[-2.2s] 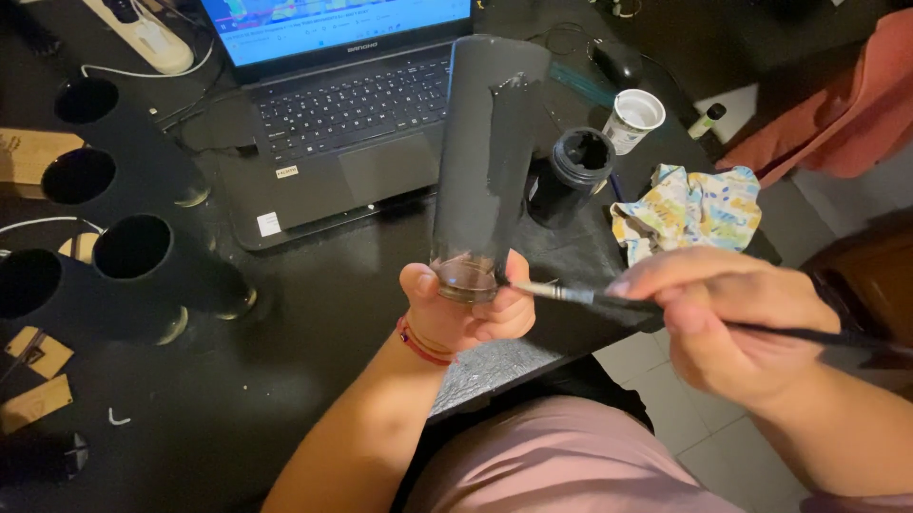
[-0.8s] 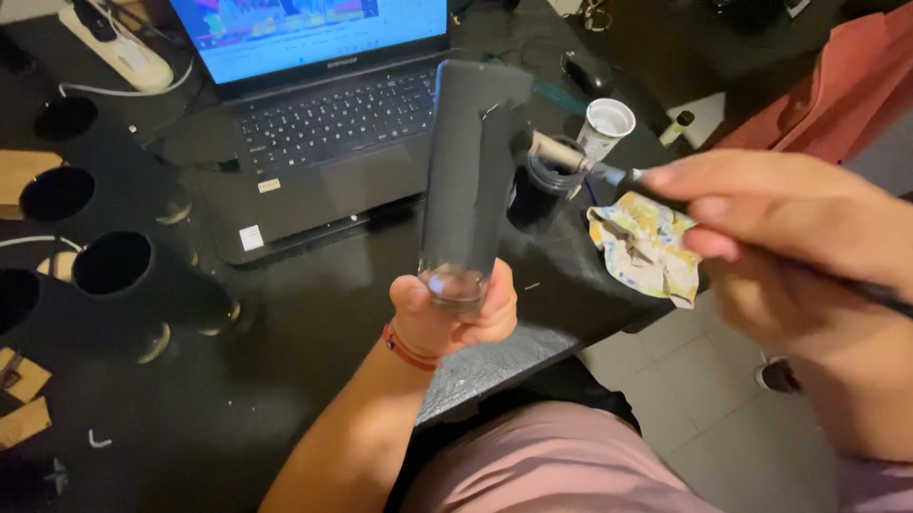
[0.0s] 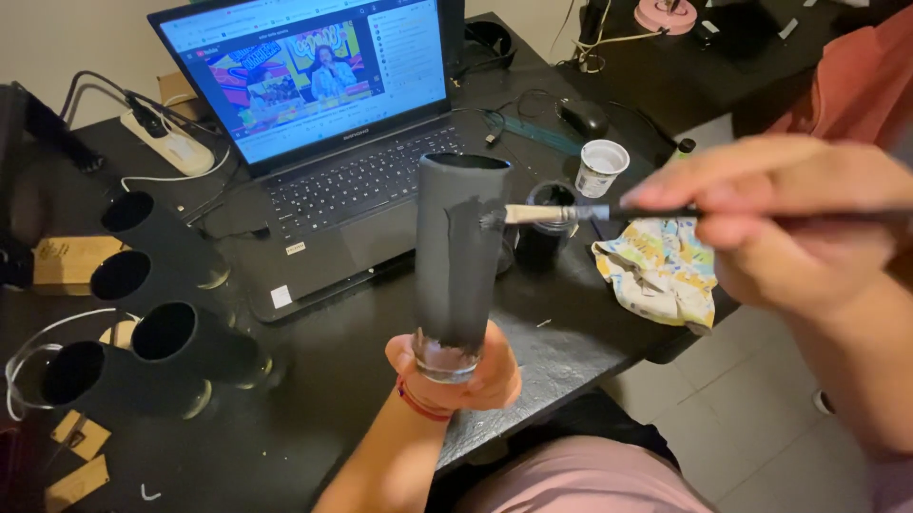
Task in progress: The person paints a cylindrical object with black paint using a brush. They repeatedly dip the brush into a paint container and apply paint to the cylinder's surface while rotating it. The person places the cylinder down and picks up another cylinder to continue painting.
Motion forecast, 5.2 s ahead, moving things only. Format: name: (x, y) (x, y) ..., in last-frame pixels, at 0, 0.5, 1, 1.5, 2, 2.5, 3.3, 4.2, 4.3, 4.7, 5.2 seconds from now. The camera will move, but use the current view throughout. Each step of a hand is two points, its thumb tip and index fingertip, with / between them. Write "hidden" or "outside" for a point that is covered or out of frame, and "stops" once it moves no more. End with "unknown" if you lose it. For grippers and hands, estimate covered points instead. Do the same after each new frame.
tall glass painted black: (458, 266) (472, 282) (469, 280) (464, 275) (468, 271) (472, 271) (476, 282) (478, 260) (476, 261) (483, 248) (418, 234)
black-handled paintbrush: (720, 214) (720, 133) (774, 124) (722, 316) (704, 334) (695, 330) (738, 222) (685, 403) (702, 341) (741, 288) (628, 167)
left hand: (407, 362)/(470, 388) (424, 342)/(482, 363) (431, 362)/(498, 382) (421, 389)/(491, 399) (430, 377)/(500, 385) (438, 383)/(495, 386) (429, 391)/(495, 403) (440, 367)/(508, 371) (439, 370)/(494, 379) (466, 366)/(516, 357) (488, 322)/(473, 292)
right hand: (721, 227)/(708, 196) (738, 108)/(735, 115) (808, 91)/(777, 100) (745, 314)/(680, 284) (705, 332)/(673, 303) (683, 329)/(672, 304) (755, 202)/(747, 212) (656, 398)/(640, 360) (687, 351)/(700, 340) (756, 276)/(708, 270) (591, 167)/(612, 170)

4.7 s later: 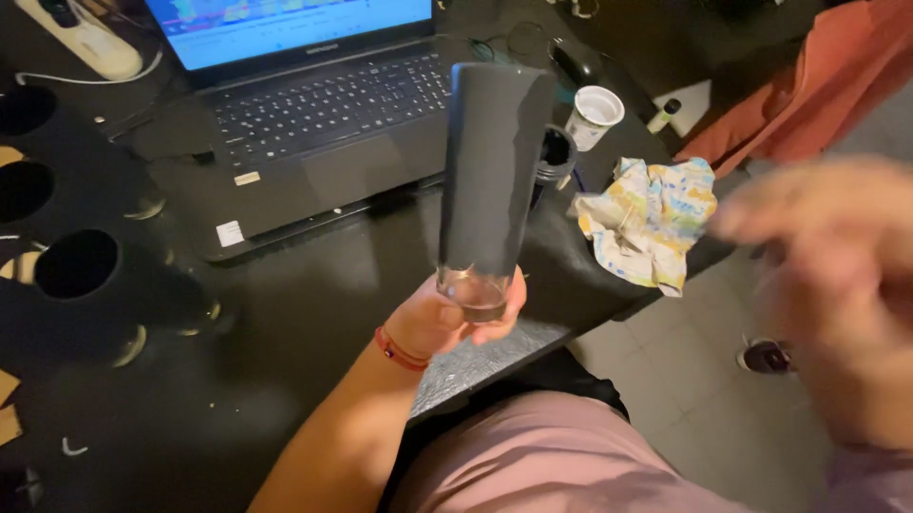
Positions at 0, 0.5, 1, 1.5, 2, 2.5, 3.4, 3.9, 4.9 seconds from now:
tall glass painted black: (488, 190) (408, 169) (498, 204) (484, 195) (480, 176) (497, 191) (503, 194) (506, 190) (514, 192)
black-handled paintbrush: (778, 249) (644, 115) (580, 113) (616, 101) (731, 150) (674, 210) (698, 255) (678, 313) (699, 302)
left hand: (464, 319)/(511, 311) (478, 273)/(464, 240) (522, 303)/(500, 288) (516, 294)/(508, 272) (511, 278)/(494, 296) (510, 300)/(509, 307) (510, 309)/(494, 315) (521, 301)/(502, 300) (515, 306)/(485, 313)
right hand: (802, 237)/(739, 229) (605, 111)/(625, 116) (551, 145)/(570, 154) (590, 105)/(603, 110) (800, 111)/(745, 137) (680, 225)/(670, 198) (669, 245)/(655, 235) (625, 296)/(619, 283) (649, 275)/(644, 270)

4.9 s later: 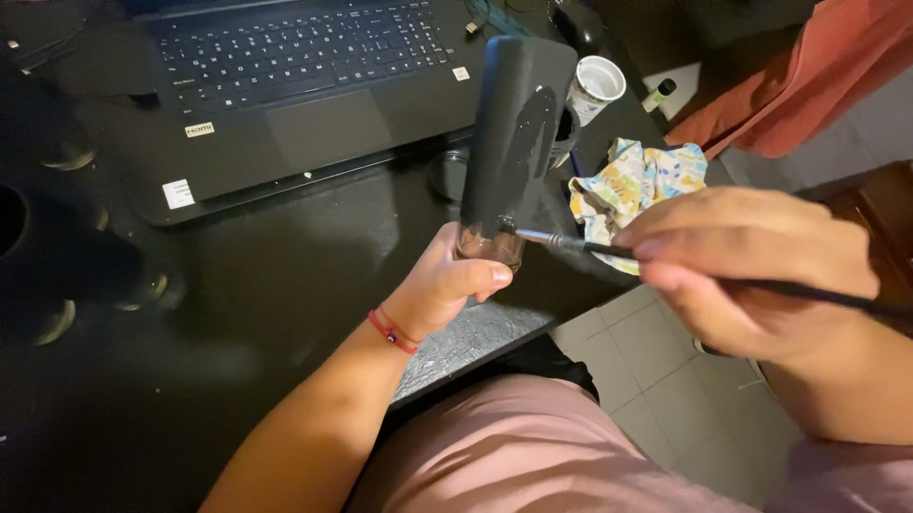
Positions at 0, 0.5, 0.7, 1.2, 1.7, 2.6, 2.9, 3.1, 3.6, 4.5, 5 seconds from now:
tall glass painted black: (509, 150) (504, 151) (508, 155) (507, 158) (515, 169) (517, 193) (520, 200) (520, 200) (514, 191) (493, 162) (491, 146)
black-handled paintbrush: (713, 276) (728, 201) (740, 186) (770, 224) (797, 179) (798, 237) (779, 280) (819, 242) (779, 281) (742, 273) (720, 289)
left hand: (503, 274)/(470, 281) (509, 271)/(488, 267) (514, 270)/(512, 250) (508, 277)/(494, 263) (516, 279)/(499, 275) (476, 316)/(510, 308) (476, 317)/(509, 315) (472, 319)/(507, 316) (473, 310)/(505, 307) (453, 295)/(498, 288) (467, 281)/(500, 278)
right hand: (661, 245)/(654, 240) (656, 197)/(660, 188) (665, 173)/(672, 167) (687, 192)/(688, 179) (725, 167)/(715, 156) (770, 232)/(745, 217) (775, 267)/(737, 254) (810, 228)/(776, 216) (762, 288)/(729, 277) (703, 243)/(685, 241) (654, 276)/(644, 262)

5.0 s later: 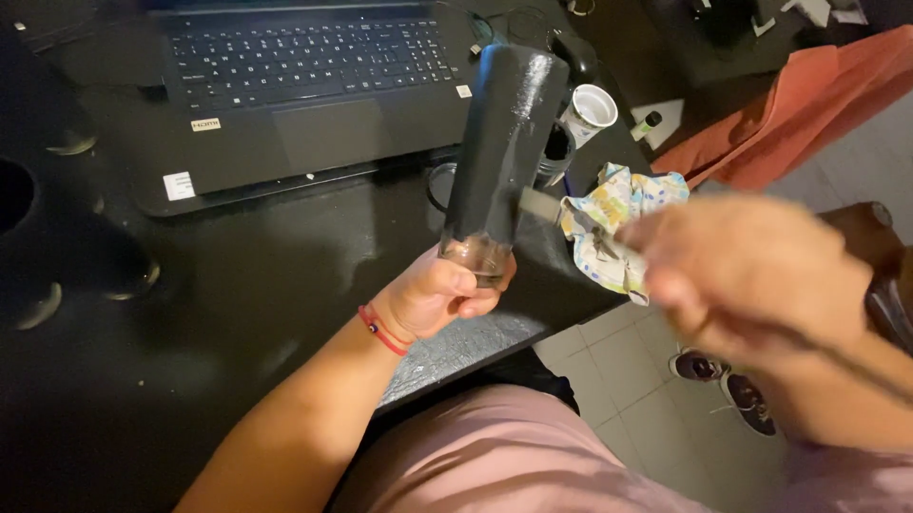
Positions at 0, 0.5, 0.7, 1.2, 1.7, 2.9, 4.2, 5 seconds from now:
tall glass painted black: (501, 161) (500, 166) (497, 165) (505, 166) (509, 186) (515, 202) (531, 189) (536, 200)
black-handled paintbrush: (720, 304) (726, 253) (713, 278) (672, 331) (783, 136) (809, 294) (884, 136) (889, 113)
left hand: (472, 290)/(502, 289) (478, 289)/(504, 285) (475, 288)/(501, 287) (480, 288)/(497, 286) (456, 310)/(501, 311) (456, 326)/(510, 305) (512, 306)/(531, 277) (513, 316)/(537, 282)
right hand: (660, 289)/(650, 276) (664, 248)/(660, 242) (647, 267)/(643, 264) (630, 303)/(641, 302) (804, 154)/(773, 147) (870, 290)/(838, 277) (865, 139)/(850, 138) outside

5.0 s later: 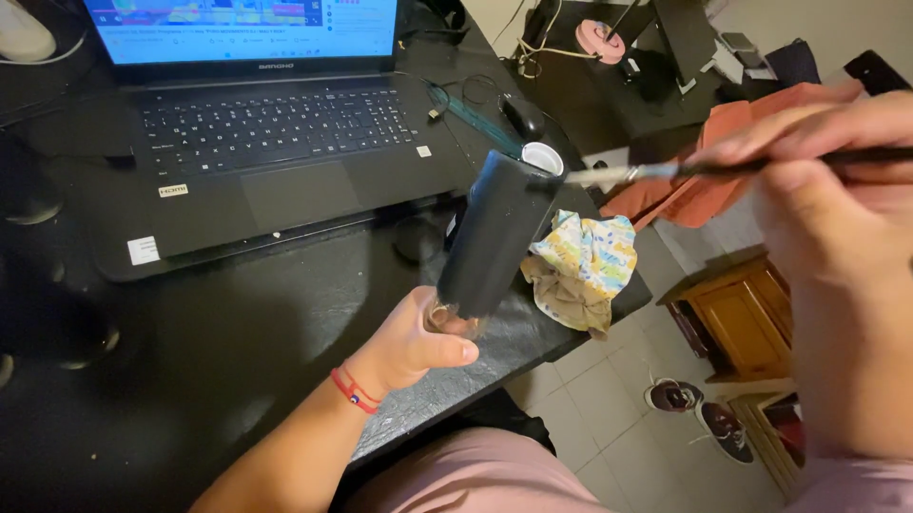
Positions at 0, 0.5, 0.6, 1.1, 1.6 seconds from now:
tall glass painted black: (489, 242) (486, 235) (486, 230) (482, 225) (478, 219)
black-handled paintbrush: (749, 165) (652, 289) (671, 250) (627, 318) (654, 257)
left hand: (474, 349)/(496, 317) (480, 330)/(459, 323) (480, 327)/(463, 318) (479, 322)/(459, 318) (477, 317)/(464, 312)
right hand: (778, 158)/(778, 142) (642, 286)/(629, 284) (642, 261)/(634, 257) (645, 350)/(626, 353) (660, 289)/(644, 277)

